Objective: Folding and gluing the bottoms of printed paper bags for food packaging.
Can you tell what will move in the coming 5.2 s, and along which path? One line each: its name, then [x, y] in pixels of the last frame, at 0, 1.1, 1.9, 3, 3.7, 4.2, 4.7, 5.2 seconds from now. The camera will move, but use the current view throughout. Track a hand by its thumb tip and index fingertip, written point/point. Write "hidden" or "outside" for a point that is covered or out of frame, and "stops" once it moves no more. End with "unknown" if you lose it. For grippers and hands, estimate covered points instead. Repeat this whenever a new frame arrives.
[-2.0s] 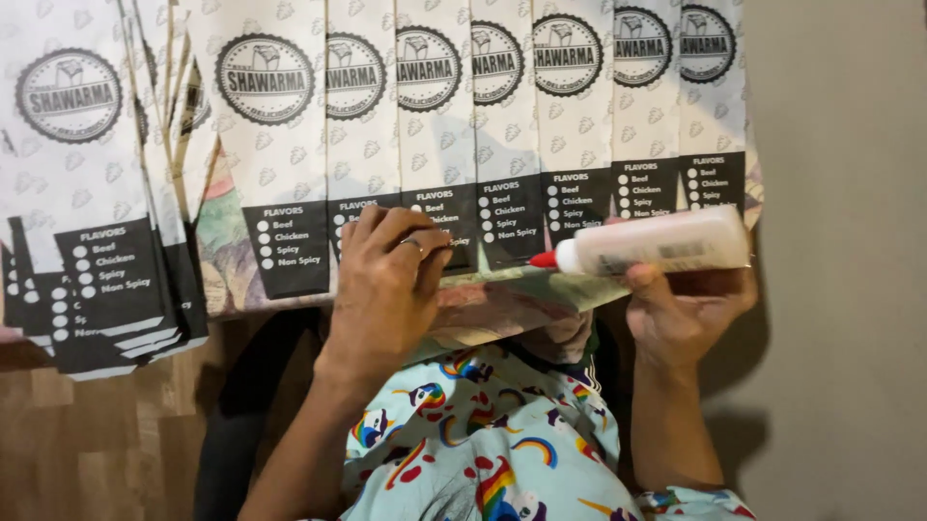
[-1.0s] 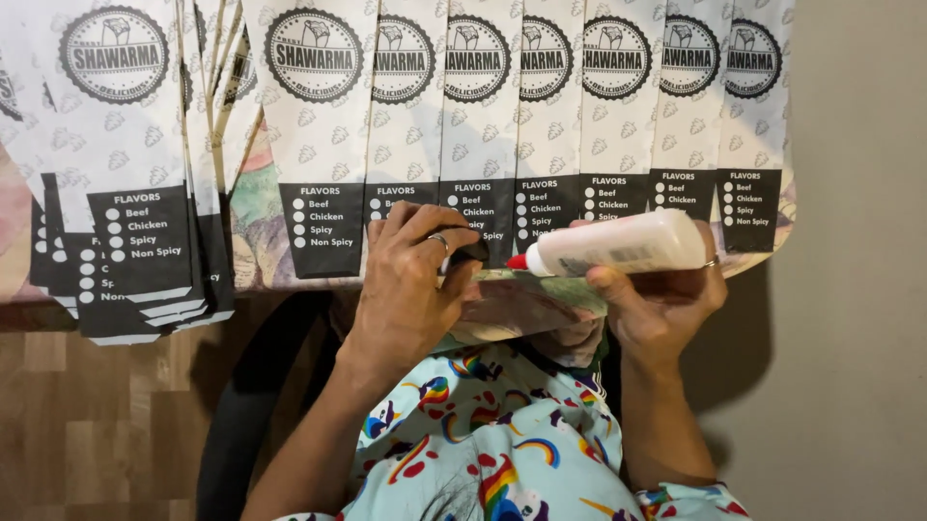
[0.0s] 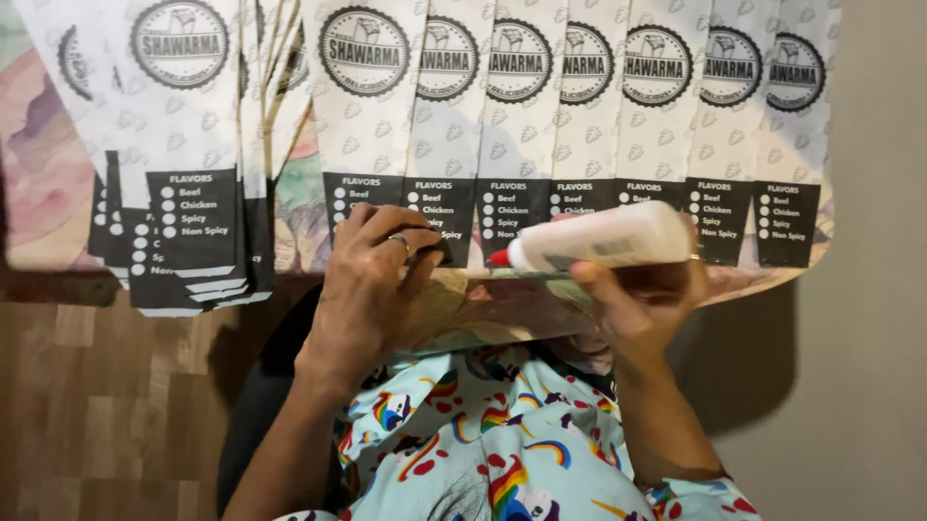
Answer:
white glue bottle with red tip: [598, 240] [537, 243] [557, 240] [470, 223] [441, 237] [749, 77] outside outside
left hand: [438, 254]/[439, 246] [425, 260]/[428, 251] [350, 240]/[356, 232] [346, 257]/[348, 236] [309, 259]/[349, 232] [337, 217]/[357, 197] [451, 194]/[461, 178] [699, 197]/[697, 182]
right hand: [562, 268]/[640, 222] [509, 270]/[571, 227] [537, 264]/[600, 228] [448, 261]/[512, 197] [414, 271]/[452, 216] [768, 75]/[757, 57] unknown

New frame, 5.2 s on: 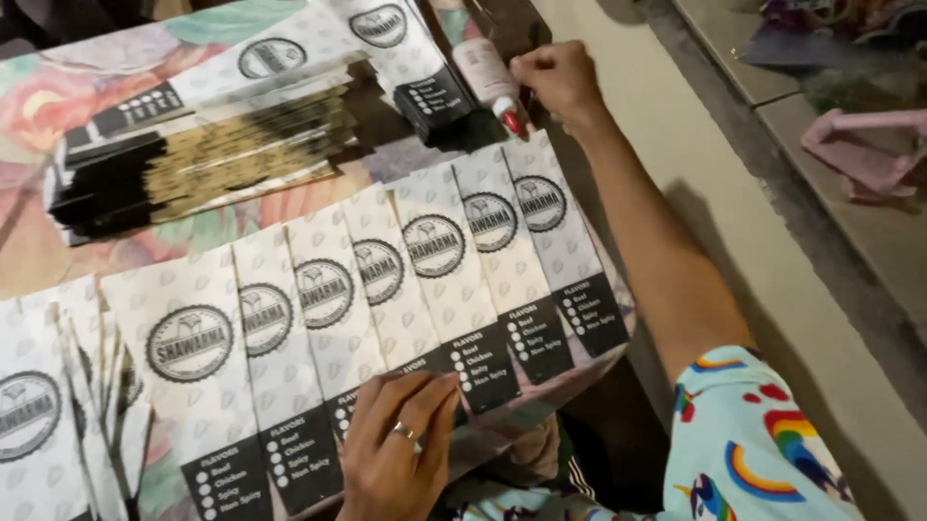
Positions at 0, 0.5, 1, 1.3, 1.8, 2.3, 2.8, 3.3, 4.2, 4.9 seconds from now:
left hand: [458, 389]/[452, 378] [594, 350]/[582, 348] [609, 348]/[599, 341] [611, 344]/[600, 338] [591, 338]/[586, 350] [583, 341]/[579, 345] [598, 340]/[586, 335] [588, 343]/[588, 336] [557, 356]/[573, 357] [538, 379]/[536, 374]
right hand: [515, 64]/[518, 70] [631, 324]/[630, 313] [630, 330]/[629, 325] [630, 326]/[630, 326] [626, 325]/[629, 325] [610, 316]/[631, 310] [620, 313]/[631, 315] [615, 313]/[629, 310] [631, 313]/[634, 311] [572, 362]/[570, 357]

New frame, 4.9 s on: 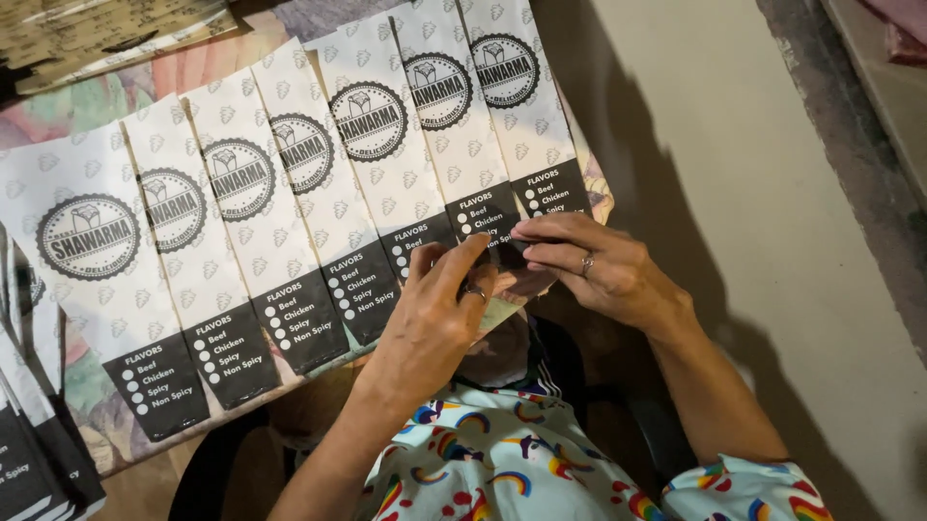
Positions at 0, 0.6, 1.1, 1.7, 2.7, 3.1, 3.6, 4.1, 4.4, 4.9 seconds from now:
printed shawarma paper bag: [458, 137] [462, 141] [465, 147] [467, 143] [460, 149] [440, 163] stops
left hand: [486, 281]/[484, 276] [500, 283]/[490, 278] [488, 270]/[485, 283] [484, 274]/[476, 268] [478, 278]/[480, 280] [416, 311]/[416, 306] [411, 316]/[415, 307] [421, 313]/[416, 310] [417, 317]/[415, 306] [424, 322]/[420, 310]
right hand: [523, 262]/[521, 256] [526, 263]/[524, 260] [528, 256]/[535, 259] [517, 244]/[526, 243] [521, 247]/[526, 239] [478, 285]/[472, 282] [455, 297]/[451, 292] stops

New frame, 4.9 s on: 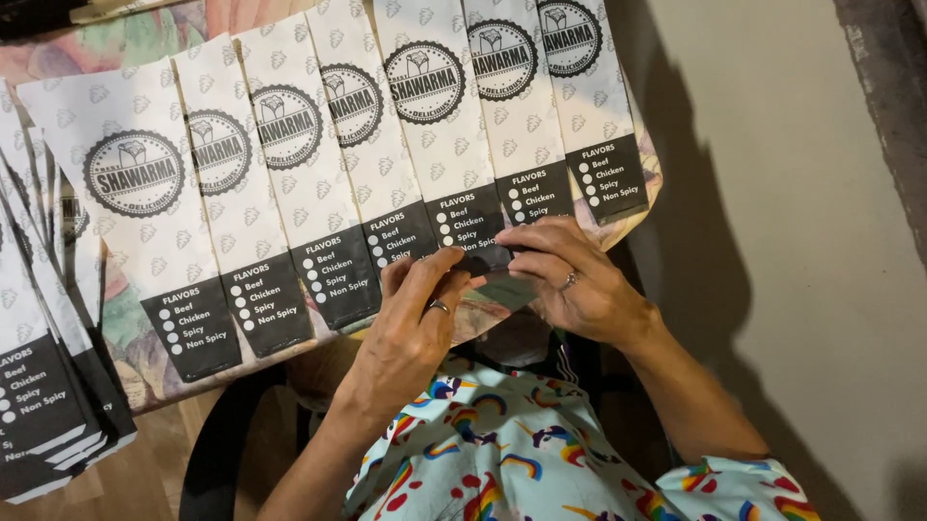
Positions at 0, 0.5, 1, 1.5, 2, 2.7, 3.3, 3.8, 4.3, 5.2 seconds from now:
printed shawarma paper bag: [442, 133] [445, 135] [444, 137] [445, 137] [443, 136] [461, 133] stops
left hand: [466, 287]/[462, 274] [467, 283]/[457, 286] [461, 270]/[452, 281] [457, 273]/[441, 275] [473, 267]/[446, 275] [468, 277]/[478, 285] [532, 316]/[530, 324] [513, 329]/[522, 312] [498, 333]/[519, 324] [488, 384]/[468, 385]
right hand: [507, 265]/[505, 259] [508, 261]/[502, 261] [498, 257]/[513, 264] [496, 251]/[498, 240] [499, 249]/[499, 243] [527, 241]/[536, 232] [533, 321]/[543, 309] [548, 328]/[546, 325] [537, 325]/[544, 310] [528, 288]/[518, 279]

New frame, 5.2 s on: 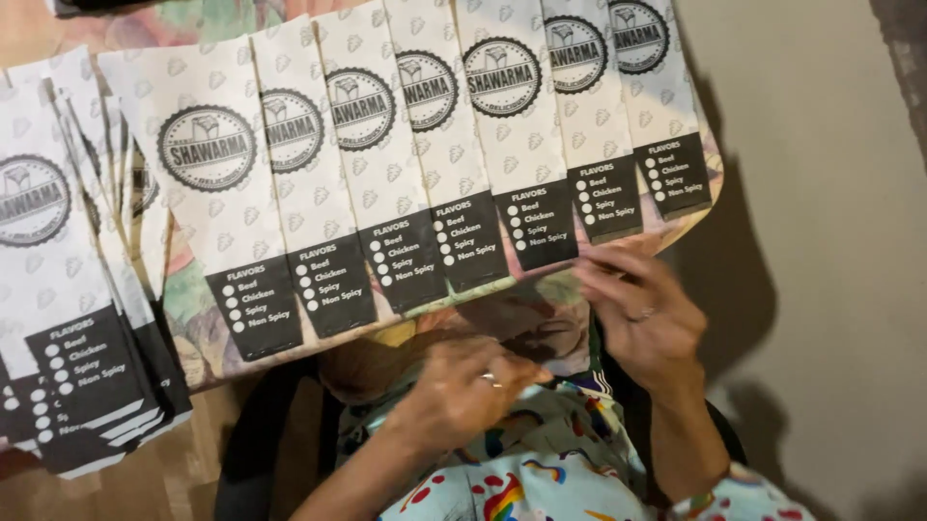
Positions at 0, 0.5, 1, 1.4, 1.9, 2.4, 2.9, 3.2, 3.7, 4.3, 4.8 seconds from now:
left hand: [542, 380]/[522, 379] [458, 290]/[453, 280] [467, 285]/[459, 278] [467, 285]/[462, 279] [468, 283]/[458, 275] [465, 268]/[456, 281] [449, 273]/[447, 266] [489, 267]/[453, 269] [461, 274]/[452, 268] [549, 372]/[566, 351] [556, 346]/[559, 343]
right hand: [587, 283]/[580, 273] [522, 281]/[503, 261] [518, 274]/[502, 266] [505, 277]/[500, 264] [508, 272]/[499, 270] [496, 261]/[506, 265] [493, 256]/[491, 249] [490, 259]/[485, 251] [481, 262]/[488, 246] [618, 289]/[628, 281] [581, 336]/[580, 328]

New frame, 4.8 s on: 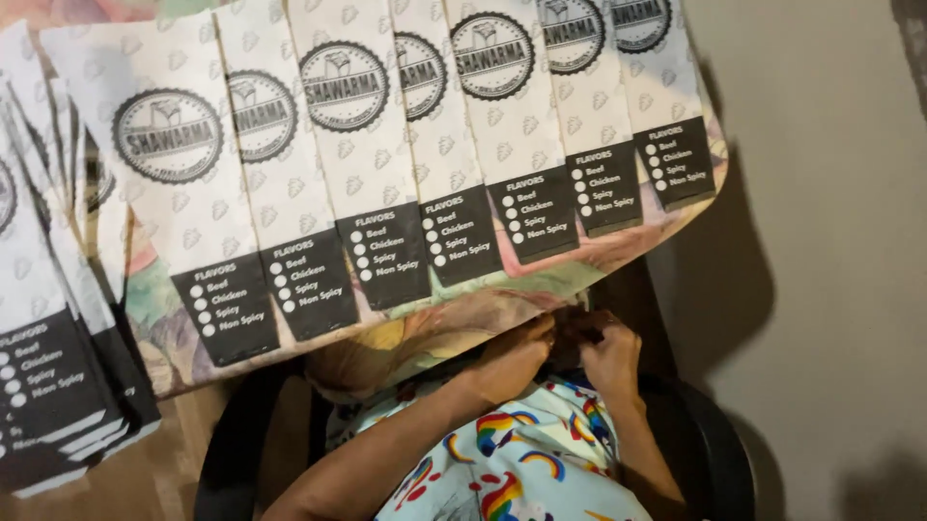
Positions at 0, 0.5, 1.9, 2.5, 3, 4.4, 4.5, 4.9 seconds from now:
printed shawarma paper bag: [362, 145] [362, 145] [348, 145] [342, 150] [344, 153] [337, 158] stops
left hand: [550, 344]/[553, 341] [475, 396]/[480, 393] [360, 316]/[358, 283] [368, 322]/[354, 311] [361, 295]/[352, 311] [256, 345]/[255, 327] [273, 348]/[263, 329] [249, 338]/[262, 349]
right hand: [576, 333]/[575, 324] [559, 305]/[557, 299] [420, 302]/[409, 281] [429, 300]/[414, 290] [411, 283]/[419, 288] [349, 334]/[327, 314] [331, 340]/[313, 314] [341, 329]/[324, 318]

